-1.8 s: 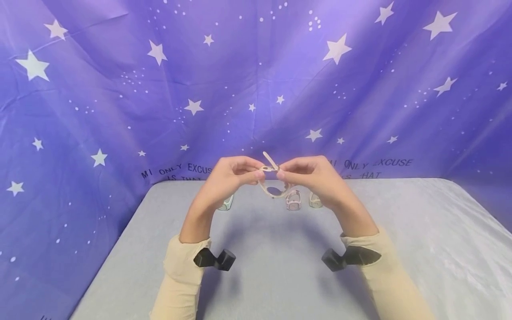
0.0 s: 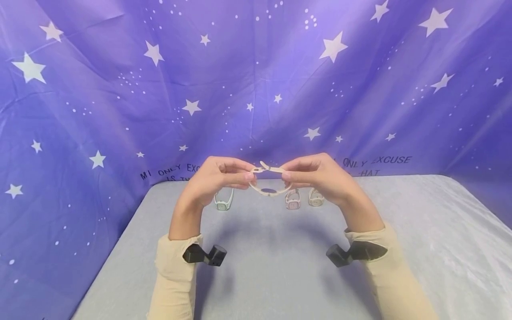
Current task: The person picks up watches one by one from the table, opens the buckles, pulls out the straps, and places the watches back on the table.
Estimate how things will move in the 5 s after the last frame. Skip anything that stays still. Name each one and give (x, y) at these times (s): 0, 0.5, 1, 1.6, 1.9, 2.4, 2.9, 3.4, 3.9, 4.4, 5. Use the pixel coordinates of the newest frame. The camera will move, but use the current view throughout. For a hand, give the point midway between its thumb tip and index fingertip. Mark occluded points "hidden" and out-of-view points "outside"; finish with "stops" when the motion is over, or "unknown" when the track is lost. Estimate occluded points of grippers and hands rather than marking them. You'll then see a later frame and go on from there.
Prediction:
cream-strapped watch: (270, 189) (267, 183) (267, 183) (267, 184) (266, 184) (263, 183) (261, 182) (262, 182) (255, 186) (253, 193) (253, 200)
left hand: (256, 176) (249, 170) (248, 169) (250, 165) (252, 166) (253, 163) (253, 162) (256, 164) (250, 174) (249, 184) (249, 190)
right hand: (285, 177) (290, 172) (291, 170) (290, 162) (284, 159) (279, 159) (275, 160) (273, 159) (268, 166) (265, 176) (265, 184)

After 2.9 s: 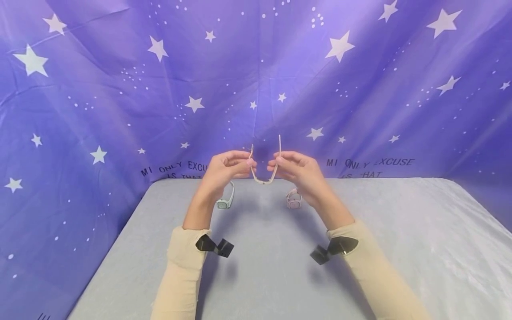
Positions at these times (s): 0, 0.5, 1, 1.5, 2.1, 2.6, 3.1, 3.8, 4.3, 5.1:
cream-strapped watch: (264, 181) (262, 183) (255, 186) (253, 192) (254, 199) stops
left hand: (256, 161) (259, 163) (253, 173) (251, 182) (251, 189) (252, 192) stops
right hand: (278, 159) (276, 158) (270, 165) (267, 175) (267, 183) (265, 187) stops

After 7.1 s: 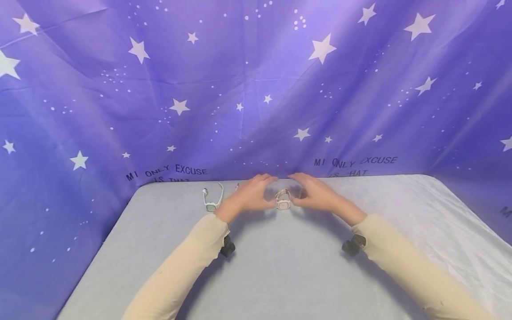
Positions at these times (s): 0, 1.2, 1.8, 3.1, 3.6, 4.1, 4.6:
pink-strapped watch: (284, 200) (284, 199) (282, 200) (279, 187) (276, 178) stops
left hand: (281, 191) (283, 200) (283, 202) (280, 190) (275, 183) stops
right hand: (294, 187) (292, 200) (291, 201) (289, 189) (286, 180) (289, 174) (289, 175)

